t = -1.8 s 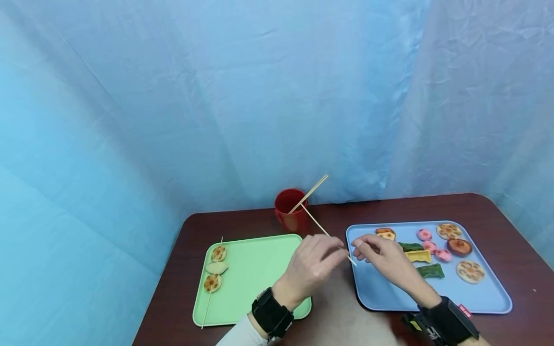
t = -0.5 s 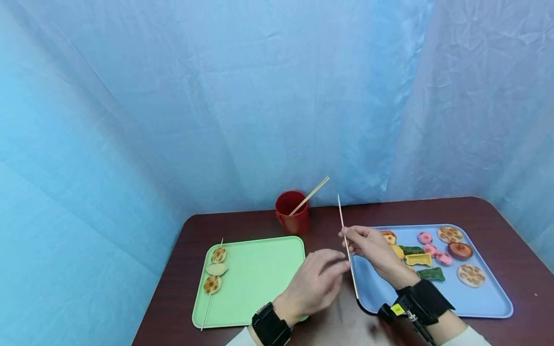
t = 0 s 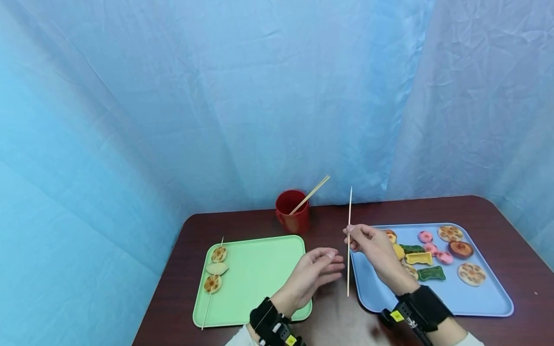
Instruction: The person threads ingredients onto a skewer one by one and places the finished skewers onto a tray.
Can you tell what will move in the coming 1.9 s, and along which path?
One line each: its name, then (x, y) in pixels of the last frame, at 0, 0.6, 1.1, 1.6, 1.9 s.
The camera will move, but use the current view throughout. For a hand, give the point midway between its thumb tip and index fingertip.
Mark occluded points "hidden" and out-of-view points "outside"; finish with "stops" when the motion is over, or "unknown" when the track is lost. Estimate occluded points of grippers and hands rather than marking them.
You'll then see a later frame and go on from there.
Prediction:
wooden skewer: (350, 241) (347, 244) (341, 245) (326, 243) (318, 244)
left hand: (337, 251) (349, 259) (342, 261) (321, 264) (312, 262)
right hand: (348, 229) (345, 230) (348, 232) (378, 225) (389, 223)

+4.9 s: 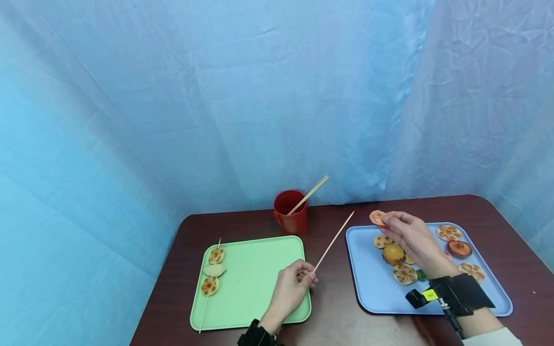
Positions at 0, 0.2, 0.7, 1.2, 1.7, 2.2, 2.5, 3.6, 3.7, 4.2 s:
wooden skewer: (325, 254) (329, 257) (335, 259) (335, 258) (333, 256) (338, 250) (337, 250) (333, 249) (331, 250) (324, 252)
orange-red lotus root half slice: (378, 218) (376, 217) (370, 215) (366, 215) (354, 222) (345, 232) (339, 240) (327, 255) (326, 256) (318, 258)
left hand: (316, 273) (318, 275) (323, 278) (322, 278) (327, 270) (332, 267) (332, 266) (328, 266) (327, 267) (320, 268)
right hand: (385, 216) (383, 214) (376, 214) (373, 215) (358, 219) (350, 229) (344, 236) (343, 240) (351, 235) (376, 228)

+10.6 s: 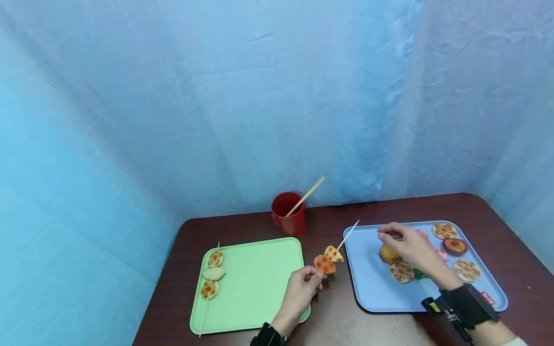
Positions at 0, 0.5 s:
right hand: (378, 234) (387, 246)

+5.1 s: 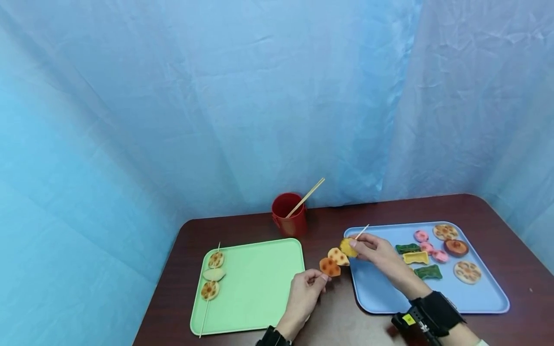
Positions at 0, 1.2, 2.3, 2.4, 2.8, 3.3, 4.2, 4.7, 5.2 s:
wooden skewer: (337, 259) (321, 256) (320, 256) (321, 256) (320, 256) (321, 257) (327, 259) stops
orange-red lotus root half slice: (330, 267) (315, 265) (314, 266) (315, 265) (314, 265) (314, 266) (319, 269) stops
pale yellow lotus root half slice: (338, 257) (321, 254) (321, 254) (321, 254) (321, 254) (322, 255) (327, 258) stops
yellow toy food ball: (349, 247) (332, 243) (331, 244) (332, 243) (331, 243) (332, 243) (339, 247) stops
round lotus root slice: (402, 274) (402, 274) (402, 275) (403, 275) (397, 271) (383, 238) (364, 216) (358, 219) (357, 218)
left hand: (330, 278) (315, 275) (315, 275) (315, 275) (315, 275) (315, 275) (319, 278) stops
right hand: (352, 239) (401, 255) (398, 273) (398, 273) (393, 268) (382, 229) (369, 207) (362, 208) (361, 209)

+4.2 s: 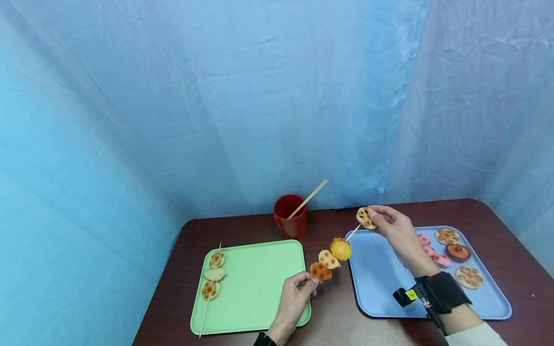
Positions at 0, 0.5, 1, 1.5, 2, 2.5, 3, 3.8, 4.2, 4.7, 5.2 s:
wooden skewer: (329, 261) (330, 261) (329, 261) (325, 259) (322, 257) (322, 255) (322, 257) (320, 262) (305, 264) (267, 267) (237, 278)
orange-red lotus root half slice: (320, 271) (321, 272) (322, 272) (318, 270) (316, 268) (316, 268) (315, 268) (313, 276) (299, 276) (263, 279) (234, 291)
pale yellow lotus root half slice: (329, 259) (330, 260) (329, 260) (326, 258) (323, 256) (321, 254) (321, 256) (320, 263) (305, 264) (267, 266) (237, 277)
yellow toy food ball: (341, 249) (341, 249) (341, 249) (337, 247) (333, 243) (332, 243) (331, 244) (329, 251) (313, 250) (271, 251) (240, 264)
round lotus root slice: (367, 218) (361, 221) (360, 220) (355, 218) (343, 222) (339, 226) (339, 228) (335, 234) (318, 232) (275, 234) (243, 248)
left hand: (321, 280) (321, 280) (322, 281) (320, 279) (318, 278) (317, 278) (315, 278) (313, 287) (302, 287) (268, 288) (238, 302)
right hand: (371, 210) (365, 211) (364, 212) (359, 210) (347, 215) (344, 219) (344, 222) (340, 227) (347, 225) (362, 229) (365, 231)

